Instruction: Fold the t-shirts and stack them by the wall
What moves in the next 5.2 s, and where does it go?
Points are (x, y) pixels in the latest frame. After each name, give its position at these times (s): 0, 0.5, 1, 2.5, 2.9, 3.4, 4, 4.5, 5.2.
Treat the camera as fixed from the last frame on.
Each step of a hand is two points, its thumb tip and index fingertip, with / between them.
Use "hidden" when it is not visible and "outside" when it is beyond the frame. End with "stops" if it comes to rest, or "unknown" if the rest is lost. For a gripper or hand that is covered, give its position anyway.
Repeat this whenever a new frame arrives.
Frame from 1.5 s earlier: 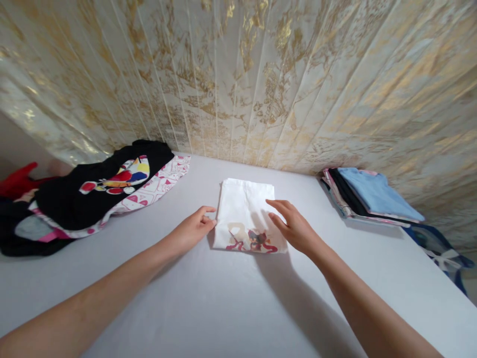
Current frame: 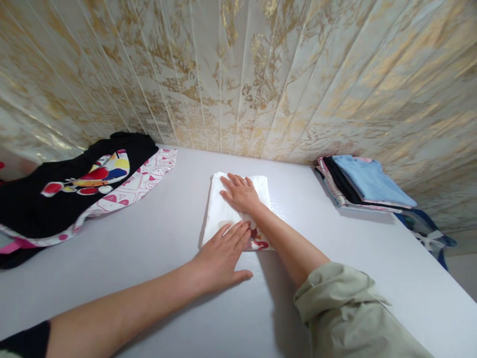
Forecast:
white t-shirt with cartoon girl print: (236, 214) (236, 214) (236, 214) (236, 214) (238, 211) (238, 212) (238, 214) (239, 158) (241, 218)
left hand: (253, 274)/(253, 234) (265, 270)/(265, 238) (267, 285)/(270, 254) (209, 175)/(218, 172) (216, 176)/(219, 174) (215, 179)/(217, 177) (218, 182)/(216, 178) (221, 134)/(217, 129) (212, 203)/(220, 204)

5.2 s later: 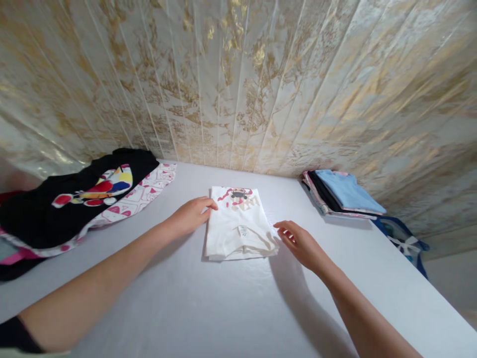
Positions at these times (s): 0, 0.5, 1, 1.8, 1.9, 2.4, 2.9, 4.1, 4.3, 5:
white t-shirt with cartoon girl print: (238, 223) (237, 224) (233, 227) (231, 260) (231, 259) (233, 243) (233, 246) (233, 247) (234, 248) (235, 243)
left hand: (212, 212)/(219, 213) (217, 199)/(224, 201) (221, 219)/(223, 222) (245, 215)/(244, 211) (247, 215)/(245, 211) (248, 197)/(250, 195) (257, 199)/(258, 200) (255, 201)/(256, 200) (256, 200)/(256, 200) (252, 193)/(255, 193)
right hand: (280, 236)/(272, 231) (273, 246)/(265, 237) (281, 226)/(276, 218) (266, 233)/(261, 222) (264, 232)/(261, 219) (266, 203)/(260, 200) (264, 201)/(261, 199) (265, 203)/(262, 202) (265, 203)/(261, 203) (259, 202)/(254, 199)

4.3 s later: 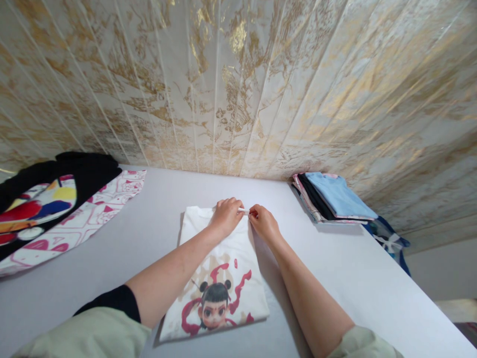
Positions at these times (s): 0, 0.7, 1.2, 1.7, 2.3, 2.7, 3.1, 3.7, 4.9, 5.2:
white t-shirt with cartoon girl print: (218, 271) (217, 267) (215, 268) (208, 271) (207, 273) (209, 272) stops
left hand: (242, 212)/(243, 212) (238, 204)/(241, 204) (184, 213)/(188, 211) (185, 217)/(189, 212) (186, 212)/(185, 213) (185, 212)/(187, 212) (184, 212)/(186, 213) (189, 213)/(188, 213) (186, 211)/(187, 213) (185, 211)/(187, 213)
right hand: (253, 215)/(249, 215) (246, 215)/(241, 210) (248, 216)/(242, 210) (202, 209)/(199, 204) (196, 208)/(196, 212) (198, 212)/(198, 214) (200, 209)/(199, 210) (215, 215)/(213, 214) (219, 211)/(215, 214) (217, 225)/(211, 228)

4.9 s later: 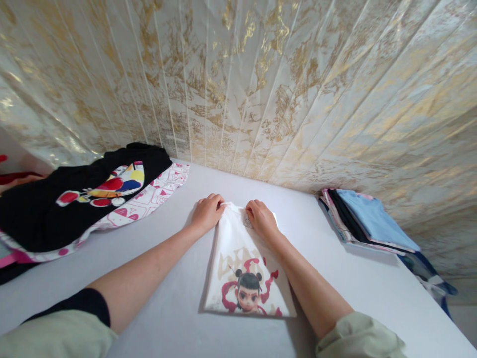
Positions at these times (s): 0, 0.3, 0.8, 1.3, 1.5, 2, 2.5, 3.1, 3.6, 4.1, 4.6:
left hand: (224, 205)/(224, 207) (223, 205)/(224, 207) (222, 205)/(223, 207) (222, 205)/(223, 207) (223, 205)/(223, 207) (223, 205)/(223, 207) (221, 205)/(225, 203) (243, 224)/(247, 219) (248, 244)/(253, 229) (259, 312)/(263, 270) (228, 341)/(243, 302)
right hand: (251, 210)/(248, 212) (251, 223)/(246, 224) (249, 230)/(247, 231) (256, 214)/(253, 214) (255, 215)/(252, 213) (259, 212)/(256, 212) (257, 234)/(250, 225) (251, 242)/(246, 226) (265, 251)/(266, 231) (268, 289)/(271, 259) (270, 295)/(271, 263)

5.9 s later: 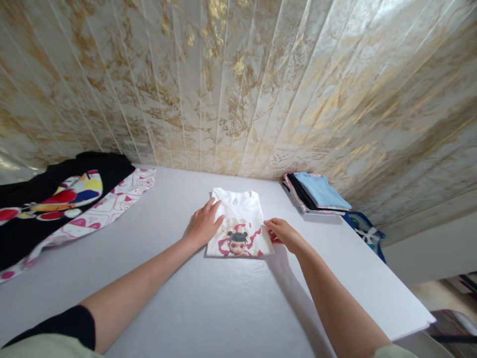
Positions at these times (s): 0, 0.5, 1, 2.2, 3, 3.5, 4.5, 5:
white t-shirt with cartoon girl print: (238, 224) (238, 222) (238, 226) (337, 177) (324, 175) (320, 182) (320, 186) (317, 184)
left hand: (221, 215)/(220, 203) (220, 214)/(214, 201) (226, 216)/(222, 217) (228, 220)/(228, 212) (229, 217)/(229, 215) (230, 217)/(229, 216) (232, 218)/(231, 218) (232, 220)/(232, 219)
right hand: (264, 223)/(266, 228) (259, 219)/(263, 212) (261, 224)/(257, 211) (337, 175)/(340, 180) (327, 173)/(328, 176) (328, 171)/(327, 175) (343, 195)/(342, 188) (326, 198)/(320, 194)

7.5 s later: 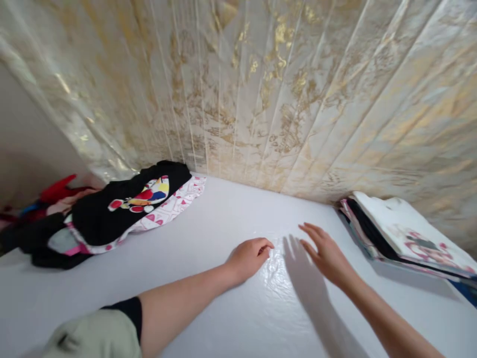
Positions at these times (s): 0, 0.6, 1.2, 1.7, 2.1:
black t-shirt with colorful print: (133, 200) (133, 200) (139, 197) (163, 188) (240, 239)
left hand: (268, 251)/(275, 250) (267, 250)/(272, 252) (138, 195)/(131, 188) (197, 173)/(199, 183) (281, 267)/(289, 271)
right hand: (307, 239)/(302, 226) (276, 258)/(270, 246) (278, 259)/(270, 247) (278, 259)/(270, 248) (294, 247)/(284, 238)

